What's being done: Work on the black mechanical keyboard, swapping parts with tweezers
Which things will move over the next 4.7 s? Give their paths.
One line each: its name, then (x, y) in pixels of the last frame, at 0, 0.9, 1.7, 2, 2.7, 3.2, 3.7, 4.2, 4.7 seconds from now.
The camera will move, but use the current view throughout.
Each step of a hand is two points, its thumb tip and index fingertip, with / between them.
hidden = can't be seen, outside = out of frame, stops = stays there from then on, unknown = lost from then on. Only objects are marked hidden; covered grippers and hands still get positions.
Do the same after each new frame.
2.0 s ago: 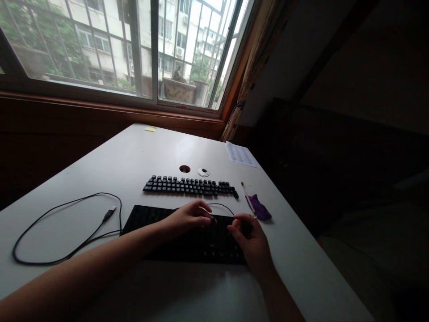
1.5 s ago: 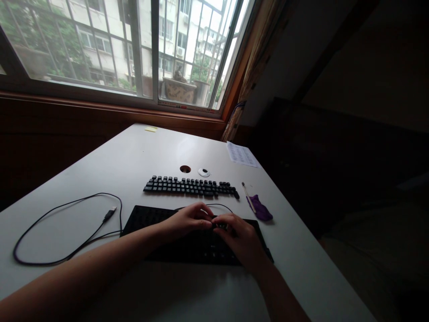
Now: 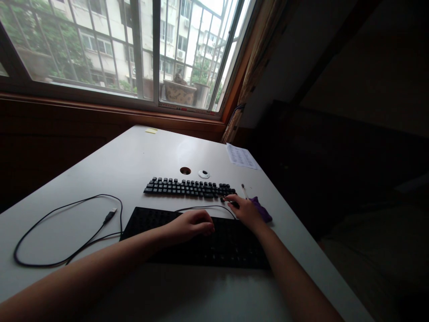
metal keycap puller (tweezers): hidden (241, 197) (273, 230) (268, 233) (269, 225) (238, 220) (252, 211) (234, 227) (229, 230)
left hand: (214, 226)/(214, 229) (214, 227)/(213, 229) (213, 255)/(224, 254) (212, 256)/(223, 254) (214, 244)/(220, 242) (213, 227)/(216, 220) (212, 225)/(212, 215) stops
right hand: (230, 204)/(225, 199) (237, 196)/(233, 197) (266, 235)/(264, 236) (260, 238)/(260, 239) (258, 227)/(257, 227) (224, 222)/(223, 223) (241, 213)/(238, 216) (220, 228)/(218, 219) (218, 230)/(212, 224)

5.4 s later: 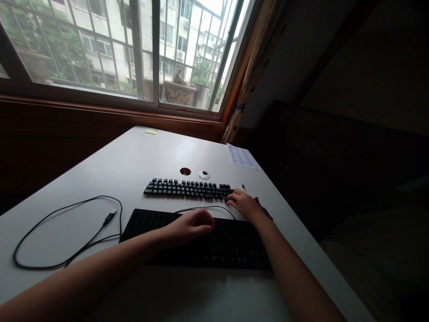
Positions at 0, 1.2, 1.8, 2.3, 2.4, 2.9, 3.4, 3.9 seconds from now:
metal keycap puller (tweezers): hidden (235, 205) (235, 205) (236, 204) (236, 204) (236, 204) (254, 202) (248, 206)
left hand: (215, 229)/(215, 225) (214, 230)/(215, 225) (214, 231)/(215, 226) (213, 230)/(215, 225) (213, 231)/(215, 225) (214, 231)/(215, 226) (212, 235)/(214, 232) (213, 257)/(224, 249)
right hand: (229, 202)/(226, 200) (234, 205)/(226, 199) (234, 204)/(225, 198) (236, 204)/(227, 196) (235, 204)/(226, 196) (234, 204)/(226, 196) (248, 201)/(244, 196) (246, 206)/(241, 201)

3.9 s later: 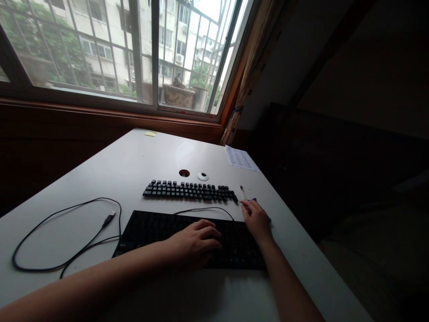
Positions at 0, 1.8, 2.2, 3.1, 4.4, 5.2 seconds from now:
metal keycap puller (tweezers): (247, 207) (268, 208) (221, 226) (128, 233) (150, 227) (151, 231)
left hand: (212, 258)/(223, 249) (122, 227)/(135, 218) (132, 221)/(144, 211) (129, 228)/(144, 211) stops
right hand: (244, 207)/(239, 202) (268, 207)/(260, 209) (222, 223)/(214, 228) (119, 242)/(122, 244) (144, 222)/(140, 230) (133, 222)/(138, 239)

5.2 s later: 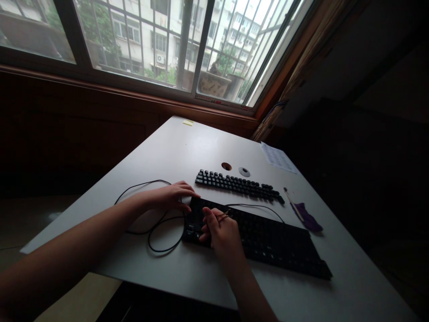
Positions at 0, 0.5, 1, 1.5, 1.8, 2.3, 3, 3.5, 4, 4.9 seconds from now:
metal keycap puller (tweezers): (219, 219) (218, 220) (219, 219) (212, 215) (200, 214) (207, 215) (223, 208) stops
left hand: (191, 212)/(202, 199) (191, 212)/(202, 199) (191, 212)/(201, 200) (190, 212)/(201, 199) (189, 213)/(201, 199) (191, 213)/(201, 200) (198, 217)/(208, 210) (199, 221)/(204, 218) (197, 220)/(204, 218) (196, 222)/(204, 220)
right hand: (204, 208)/(204, 224) (210, 214)/(204, 222) (209, 218)/(205, 221) (200, 218)/(197, 222) (190, 221)/(192, 226) (194, 217)/(196, 226) (212, 203)/(211, 214) stops

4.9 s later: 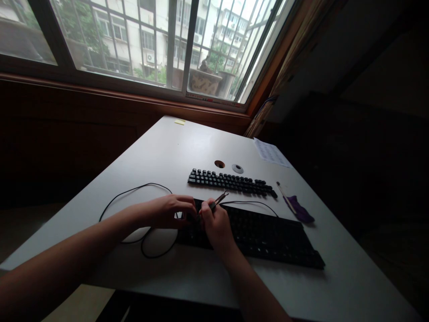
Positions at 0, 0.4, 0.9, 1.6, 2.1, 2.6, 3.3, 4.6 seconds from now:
metal keycap puller (tweezers): (214, 205) (217, 204) (217, 205) (213, 205) (219, 205) (228, 204) (226, 202) hidden
wide black keycap: hidden (197, 219) (194, 211) (193, 208) (190, 210) (191, 206) (190, 196) (198, 189)
left hand: (188, 222)/(196, 221) (189, 222)/(198, 217) (196, 215)/(197, 209) (190, 214)/(195, 210) (187, 213)/(193, 210) (188, 210)/(194, 206) (192, 203)/(193, 193) (183, 185)/(184, 180)
right hand: (205, 202)/(203, 215) (206, 199)/(204, 213) (207, 198)/(205, 208) (203, 201)/(203, 209) (209, 198)/(206, 207) (220, 195)/(216, 203) (219, 199)/(214, 200) (204, 193)/(203, 189)

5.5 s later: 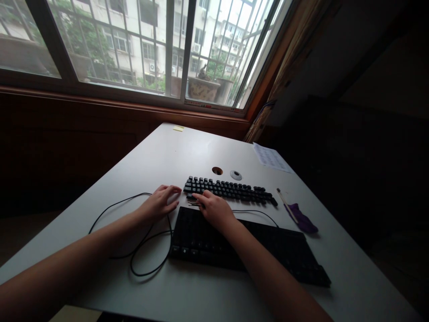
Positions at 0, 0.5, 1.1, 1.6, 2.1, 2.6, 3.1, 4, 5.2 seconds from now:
left hand: (178, 202)/(182, 193) (179, 204)/(185, 197) (178, 204)/(184, 198) (178, 204)/(184, 198) (179, 205)/(189, 200) (178, 205)/(188, 199) (176, 206)/(188, 202) (177, 202)/(182, 200) (179, 200)/(182, 193)

